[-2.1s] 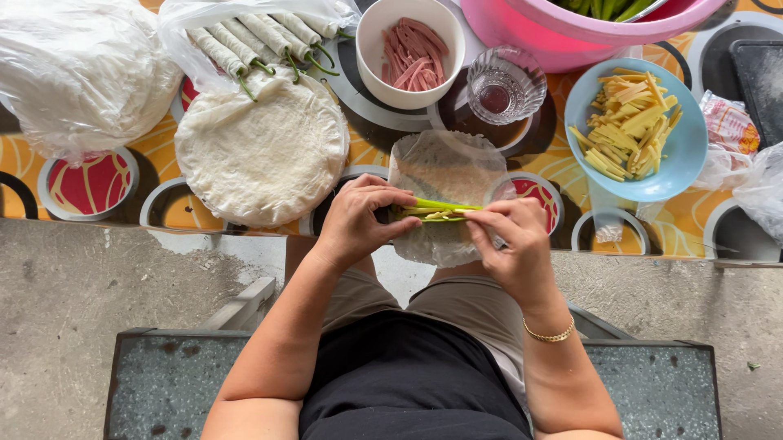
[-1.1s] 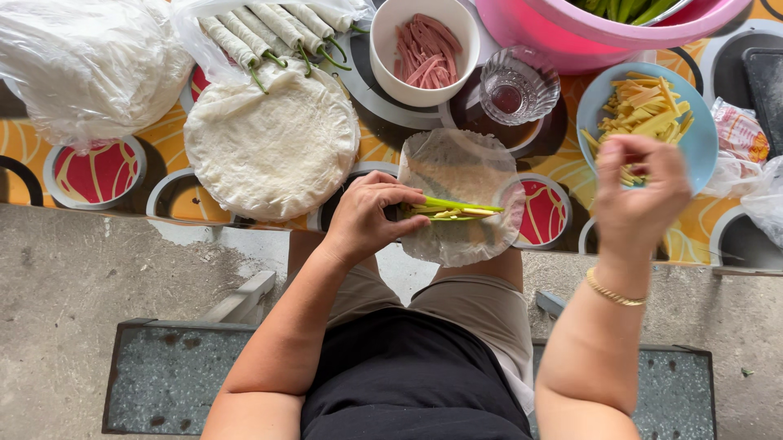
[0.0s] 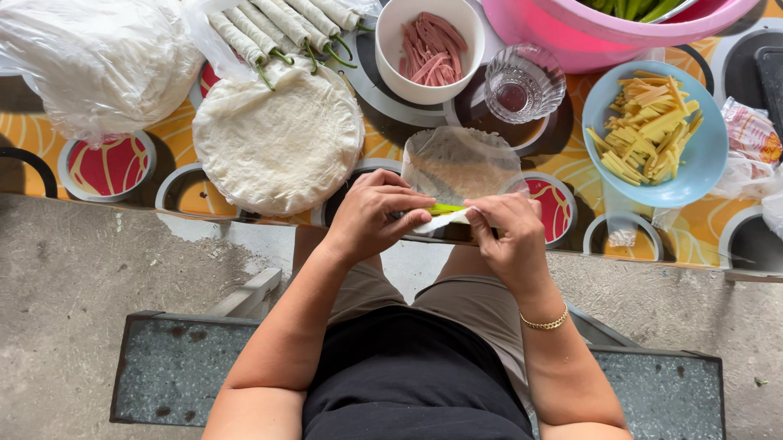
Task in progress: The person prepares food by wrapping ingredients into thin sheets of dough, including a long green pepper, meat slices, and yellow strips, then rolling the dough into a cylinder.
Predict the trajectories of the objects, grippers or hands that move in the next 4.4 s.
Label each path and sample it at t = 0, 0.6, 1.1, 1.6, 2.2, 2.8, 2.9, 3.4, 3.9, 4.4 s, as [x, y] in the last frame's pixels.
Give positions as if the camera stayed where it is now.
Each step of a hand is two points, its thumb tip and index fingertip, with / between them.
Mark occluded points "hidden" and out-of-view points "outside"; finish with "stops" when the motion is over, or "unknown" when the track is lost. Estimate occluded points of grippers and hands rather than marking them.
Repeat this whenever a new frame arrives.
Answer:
left hand: [432, 220]/[433, 199] [426, 215]/[416, 204] [419, 207]/[425, 185] [424, 212]/[436, 193] [423, 223]/[448, 200] [436, 227]/[461, 196] [439, 230]/[464, 199] [448, 228]/[464, 203] [450, 225]/[463, 202] [439, 221]/[460, 196]
right hand: [466, 212]/[469, 204] [461, 208]/[464, 197] [434, 226]/[437, 205] [433, 219]/[431, 203] [462, 224]/[460, 198] [469, 219]/[476, 206] [469, 219]/[476, 204] [471, 222]/[476, 205] [469, 217]/[475, 201] [478, 219]/[480, 193]

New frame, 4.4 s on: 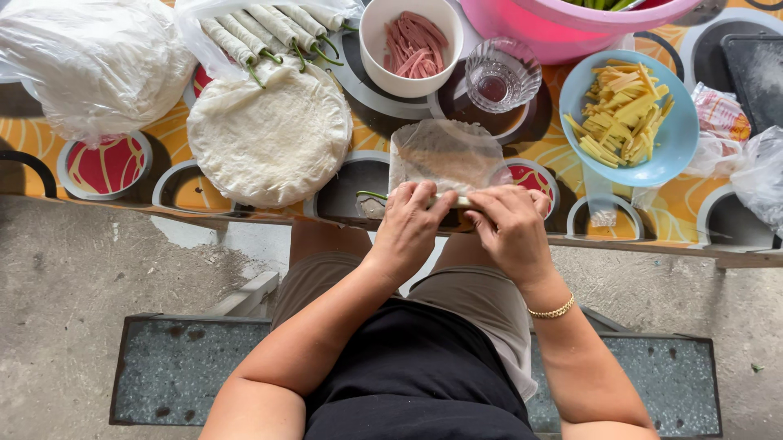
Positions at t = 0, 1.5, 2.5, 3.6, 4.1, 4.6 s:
stuffed long green pepper: [434, 200] hidden [435, 184] stops
left hand: [434, 217]/[454, 191] [403, 191]/[433, 166] [420, 190]/[442, 159] [472, 219]/[486, 188] stops
right hand: [472, 213]/[472, 187] [446, 198]/[452, 177] [443, 190]/[437, 172] [498, 191]/[506, 186] [493, 204]/[494, 193] [491, 209]/[491, 201]

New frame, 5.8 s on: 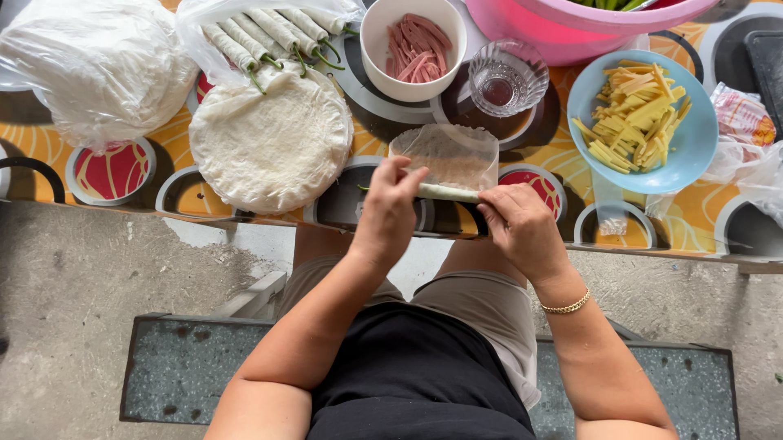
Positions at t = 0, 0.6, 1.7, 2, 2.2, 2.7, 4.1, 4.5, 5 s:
thin dough wrapper: [447, 166] [447, 165] [456, 163] [460, 162] [459, 164] [456, 175] [457, 194] stops
left hand: [406, 188]/[422, 165] [406, 186]/[401, 152] [397, 174]/[422, 164] [412, 179]/[430, 170] [410, 182]/[431, 167] [402, 184]/[424, 174] [482, 249]/[483, 203] [485, 253]/[483, 201] [483, 257]/[482, 202]
right hand: [483, 208]/[483, 196] [485, 205]/[481, 194] [499, 194]/[484, 180] [497, 197]/[485, 180] [497, 197]/[486, 180] [501, 195]/[493, 187] [487, 108]/[502, 78] [518, 178]/[521, 138] [490, 224]/[503, 157]

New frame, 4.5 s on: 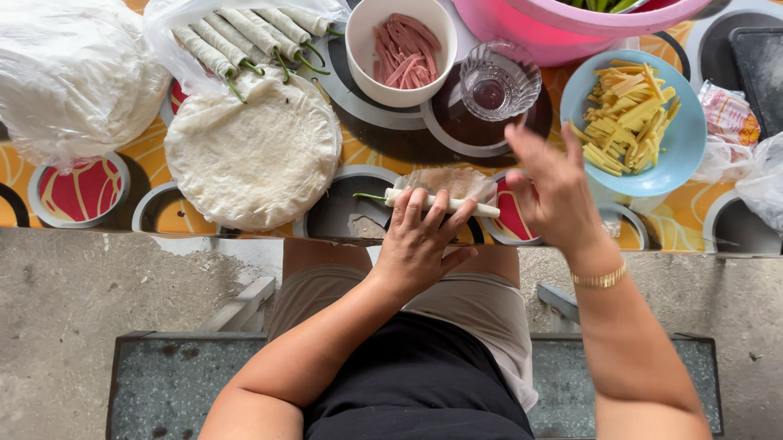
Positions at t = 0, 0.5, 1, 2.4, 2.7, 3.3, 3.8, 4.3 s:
left hand: [476, 251]/[472, 199] [473, 255]/[471, 200] [469, 254]/[467, 201] [468, 261]/[465, 200] [468, 261]/[468, 200] [467, 260]/[469, 202] [465, 237]/[471, 195] [422, 207]/[457, 179]
right hand: [508, 175]/[509, 134] [480, 222]/[491, 153] [476, 164]/[482, 105] [453, 208]/[444, 138] [461, 228]/[452, 159] [481, 218]/[484, 148] [472, 221]/[483, 150] [482, 205]/[477, 193]

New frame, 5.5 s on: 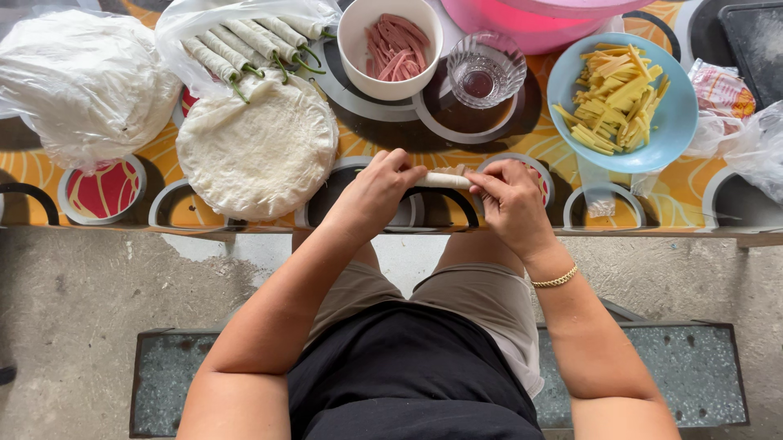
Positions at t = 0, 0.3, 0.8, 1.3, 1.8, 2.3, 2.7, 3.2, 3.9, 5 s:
stuffed long green pepper: hidden hidden [442, 173] [442, 180] [442, 186] [443, 192] hidden hidden hidden hidden
thin dough wrapper: [443, 180] [448, 178] [451, 175] [451, 167] [454, 160] [454, 195] [444, 198] [447, 188] [457, 191] [395, 201]
left hand: [397, 187]/[424, 168] [403, 184]/[437, 170] [424, 184]/[437, 157] [420, 176]/[439, 147] [425, 168]/[440, 142] [420, 200]/[440, 184] [421, 201]/[445, 192] [428, 196]/[443, 172] [444, 201]/[444, 185] [363, 145]/[385, 171]
right hand: [476, 190]/[467, 175] [478, 186]/[461, 172] [475, 187]/[462, 169] [474, 181]/[460, 161] [482, 172]/[465, 157] [469, 205]/[466, 189] [464, 208]/[453, 196] [453, 200]/[454, 183] [471, 196]/[471, 171] [416, 245]/[423, 229]

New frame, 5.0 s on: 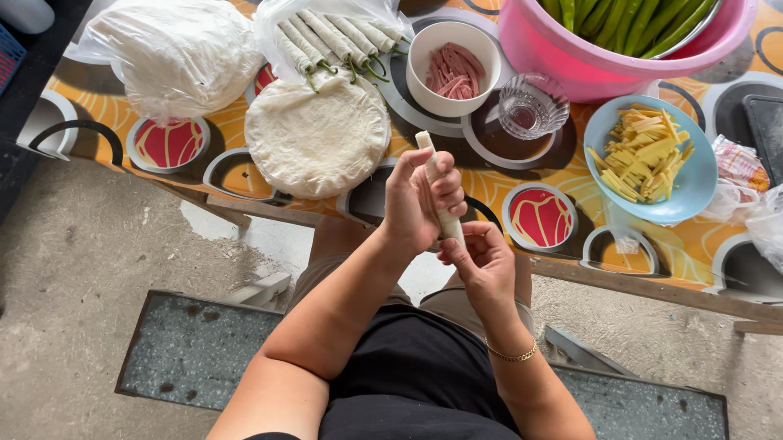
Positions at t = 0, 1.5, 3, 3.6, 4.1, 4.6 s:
thin dough wrapper: [440, 196] [462, 195] [284, 34] hidden hidden hidden
clear plastic bag for rolls: [328, 29] [328, 29] outside outside outside [315, 10]
left hand: [428, 137]/[442, 163] [455, 176]/[477, 160] [286, 59]/[267, 4] [282, 46]/[290, 24] [300, 47]/[300, 17] [292, 113]/[287, 94]
right hand: [449, 242]/[456, 230] [487, 231]/[471, 225] [292, 34]/[301, 21] [300, 35]/[308, 25] [302, 40]/[304, 26] [309, 168]/[304, 137]

